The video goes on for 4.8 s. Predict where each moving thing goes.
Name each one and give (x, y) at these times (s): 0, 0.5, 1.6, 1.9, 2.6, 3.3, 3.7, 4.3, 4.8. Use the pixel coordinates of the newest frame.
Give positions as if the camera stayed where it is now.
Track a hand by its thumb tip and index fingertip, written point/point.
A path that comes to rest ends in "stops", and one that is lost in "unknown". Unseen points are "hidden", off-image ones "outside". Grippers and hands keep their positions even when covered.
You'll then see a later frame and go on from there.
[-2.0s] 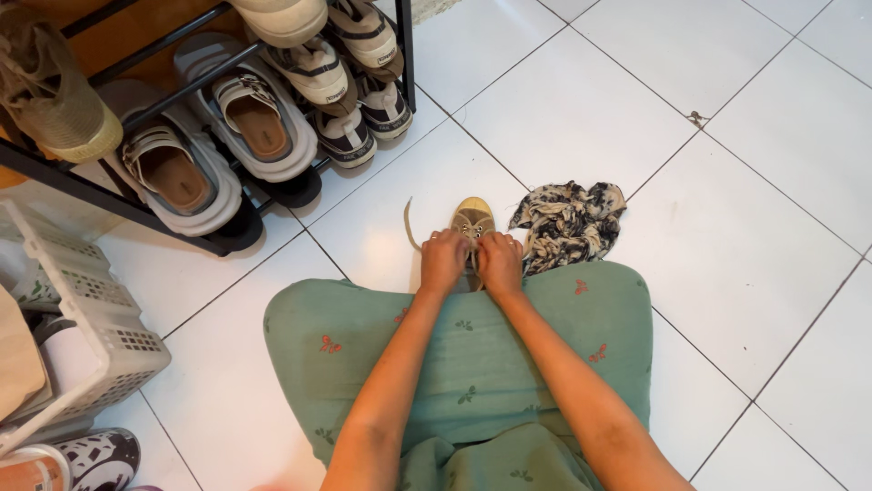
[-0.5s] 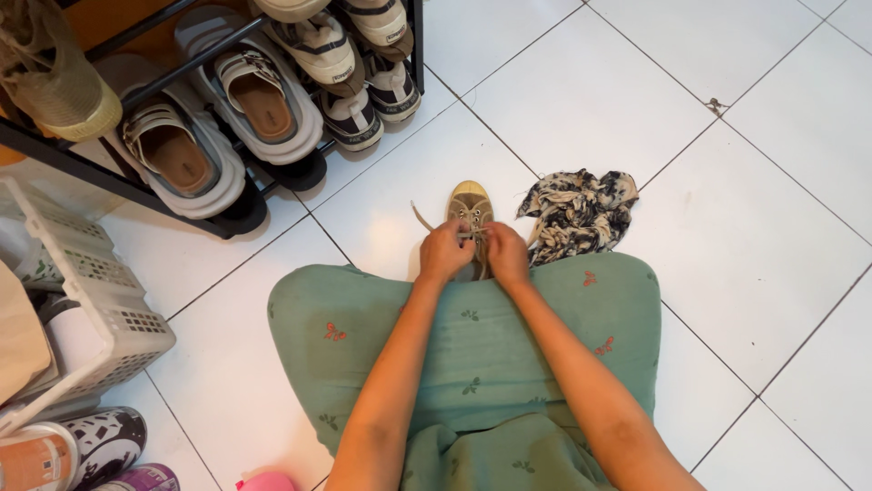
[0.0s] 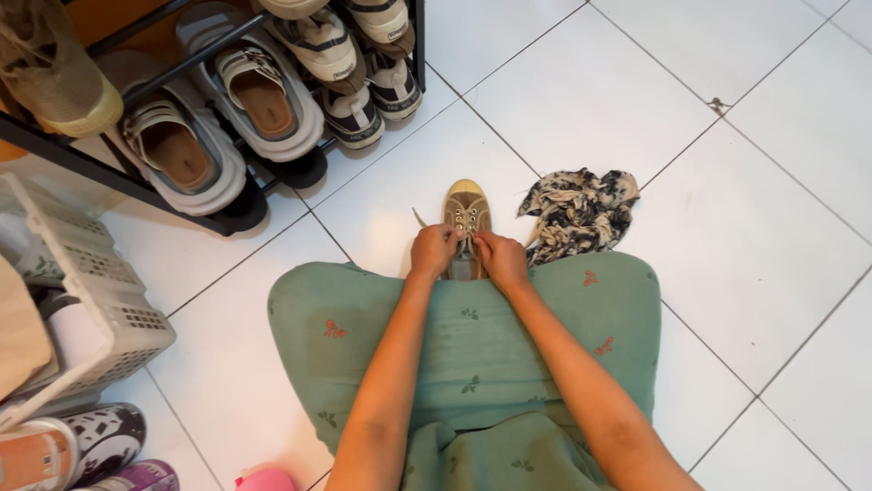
tan shoelace: (466, 229) (463, 214) (461, 225) (461, 220) (460, 225) (462, 208) (464, 210) (463, 209) (468, 215)
left hand: (459, 232)/(454, 233) (463, 233)/(464, 220) (422, 221)/(422, 212) (454, 244)/(462, 221) (372, 228)/(362, 216) (452, 234)/(459, 211) (457, 233)/(467, 215) (458, 233)/(460, 217) (461, 223)/(460, 218)
right hand: (475, 239)/(476, 234) (473, 237)/(472, 223) (494, 226)/(496, 227) (476, 240)/(474, 217) (537, 219)/(537, 220) (466, 249)/(471, 224) (473, 235)/(475, 222) (471, 236)/(470, 220) (480, 224)/(484, 218)

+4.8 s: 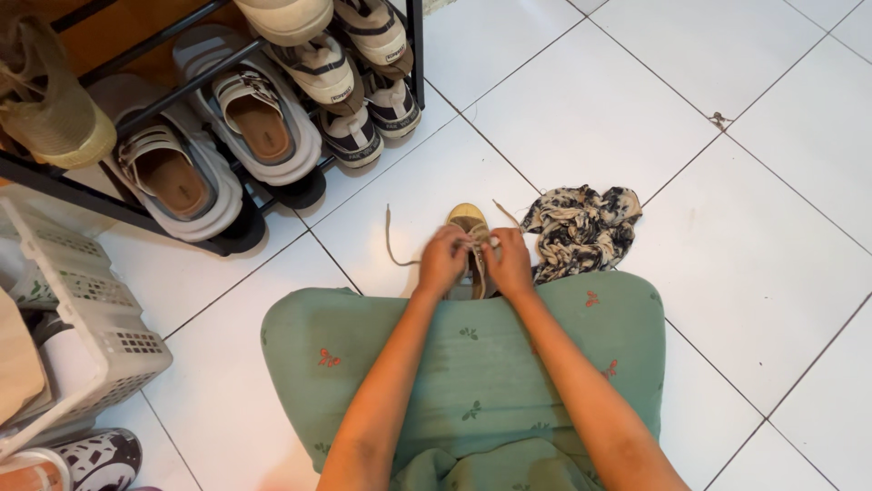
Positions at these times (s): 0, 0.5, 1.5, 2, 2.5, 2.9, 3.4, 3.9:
left hand: (467, 246)/(466, 241) (450, 252)/(453, 229) (463, 257)/(467, 242) (465, 253)/(462, 249) (432, 231)/(430, 233) (405, 228)/(402, 230) (470, 266)/(469, 244) (473, 254)/(470, 237)
right hand: (487, 246)/(490, 240) (484, 245)/(481, 220) (476, 254)/(482, 254) (491, 244)/(497, 245) (495, 251)/(501, 251) (541, 234)/(542, 236) (485, 252)/(484, 246) (501, 246)/(501, 232)

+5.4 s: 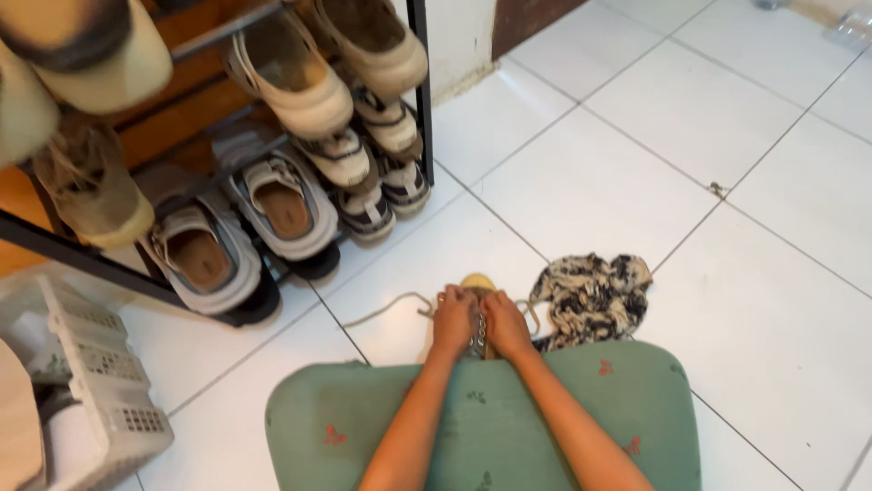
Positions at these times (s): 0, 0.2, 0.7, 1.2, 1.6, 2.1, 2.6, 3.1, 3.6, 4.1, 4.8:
left hand: (470, 306)/(472, 299) (457, 295)/(462, 298) (447, 293)/(452, 292) (429, 286)/(445, 300) (459, 319)/(456, 294) (464, 321)/(468, 312) (455, 302)/(451, 297) (464, 315)/(470, 302) (461, 312)/(462, 308) (407, 296)/(404, 289) (464, 322)/(461, 305)
right hand: (491, 312)/(486, 306) (493, 306)/(494, 305) (491, 304)/(494, 303) (486, 312)/(496, 312) (498, 316)/(495, 293) (486, 320)/(486, 313) (498, 306)/(499, 304) (487, 316)/(481, 302) (493, 310)/(493, 308) (546, 289)/(548, 290) (484, 315)/(485, 309)

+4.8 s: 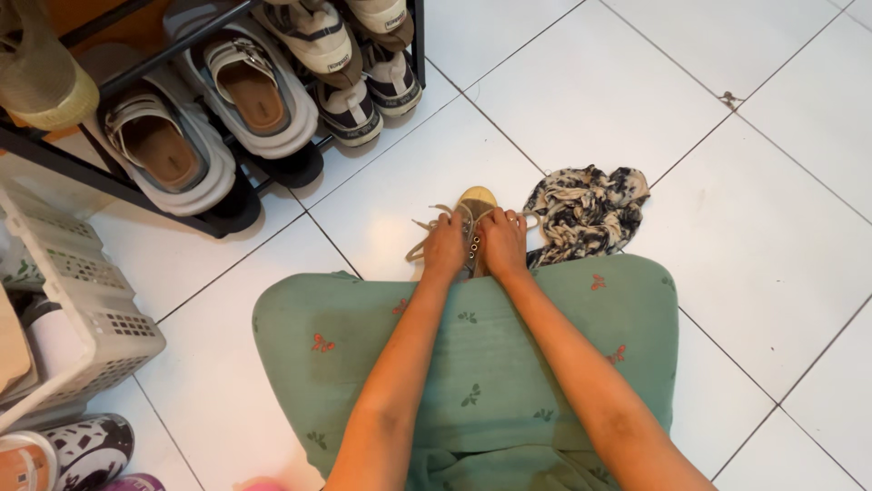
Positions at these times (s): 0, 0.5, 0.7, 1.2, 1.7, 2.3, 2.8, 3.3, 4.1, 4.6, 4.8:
brown canvas sneaker with yellow toe: (471, 235) (474, 236) (474, 236) (480, 229) (480, 229) (480, 229) (480, 229) (479, 235) (491, 255) stops
tan shoelace: (470, 217) (487, 225) (482, 220) (480, 206) (512, 232) (515, 199) (457, 217) (441, 211) (509, 177) (544, 189) (532, 179)
left hand: (459, 238)/(457, 221) (462, 243)/(458, 218) (457, 264)/(464, 227) (444, 205)/(441, 202) (371, 80)/(323, 30) (535, 28)/(552, 11) (399, 100)/(407, 94) (417, 206)/(422, 206) (489, 30)/(498, 10) outside outside
right hand: (481, 232)/(482, 226) (553, 217)/(555, 208) (512, 220)/(509, 209) (542, 206)/(551, 198) (633, 164)/(629, 136) (616, 47)/(592, 42) (523, 159)/(521, 162) (461, 196)/(469, 180) (624, 22)/(611, 12) (621, 16)/(604, 22) (584, 39)/(577, 41)

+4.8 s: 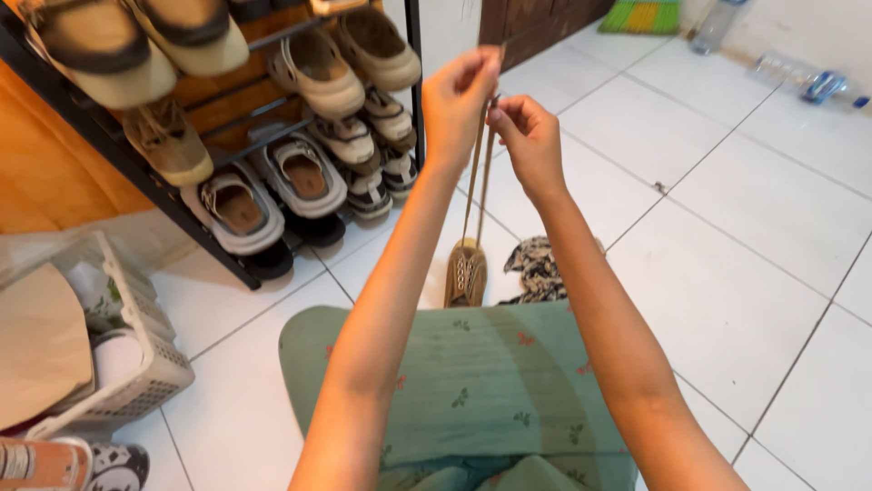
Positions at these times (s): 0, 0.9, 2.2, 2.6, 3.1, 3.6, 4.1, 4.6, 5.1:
tan shoelace: (476, 191) (473, 196) (463, 260) (452, 261) (449, 266) (451, 264) (451, 259) (422, 221) (427, 255)
left hand: (494, 64)/(498, 56) (472, 83)/(476, 75) (451, 273)/(451, 260) (449, 272)/(450, 262) (444, 274)/(450, 269) (449, 262)/(446, 261) (442, 252)/(441, 253) (399, 188)/(399, 188) (416, 194)/(396, 172)
right hand: (493, 111)/(491, 113) (513, 96)/(508, 99) (475, 266)/(474, 265) (469, 266)/(468, 266) (460, 263)/(461, 262) (458, 263)/(457, 259) (458, 254)/(461, 253) (442, 267)/(448, 261) (424, 311)/(416, 302)

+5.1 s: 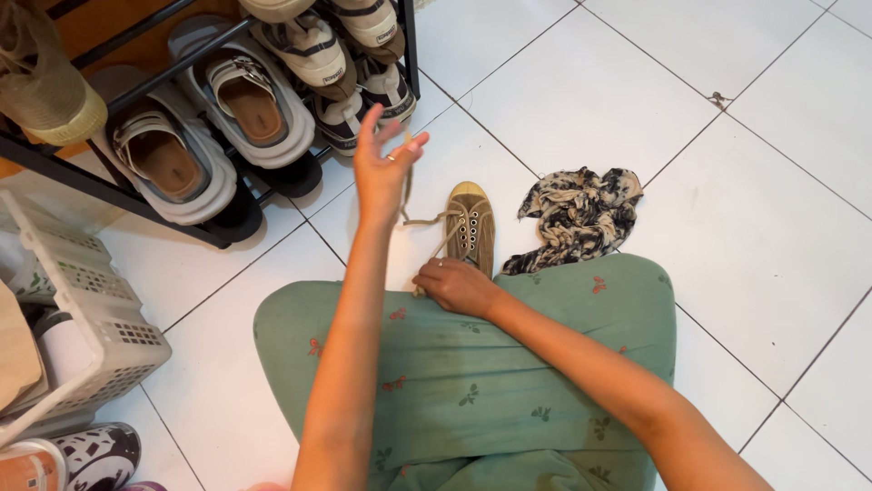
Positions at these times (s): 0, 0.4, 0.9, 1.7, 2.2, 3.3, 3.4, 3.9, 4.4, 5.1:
tan shoelace: (429, 221) (455, 212) (457, 209) (458, 213) (464, 213) (516, 202) (509, 205) (470, 220) (456, 221) (454, 213)
left hand: (413, 146)/(385, 113) (452, 207)/(449, 202) (455, 241)/(449, 217) (468, 217)/(467, 213) (474, 214)/(466, 209) (449, 228)/(448, 231) (443, 216)/(440, 219) (456, 261)/(451, 217) (452, 226)/(448, 223) (446, 207)/(451, 212)
right hand: (427, 290)/(417, 280) (471, 241)/(473, 231) (465, 252)/(476, 228) (492, 224)/(486, 215) (490, 220)/(483, 217) (765, 61)/(746, 79) (704, 68)/(693, 85) (477, 223)/(477, 224) (466, 225)/(465, 224) (457, 228)/(462, 218)

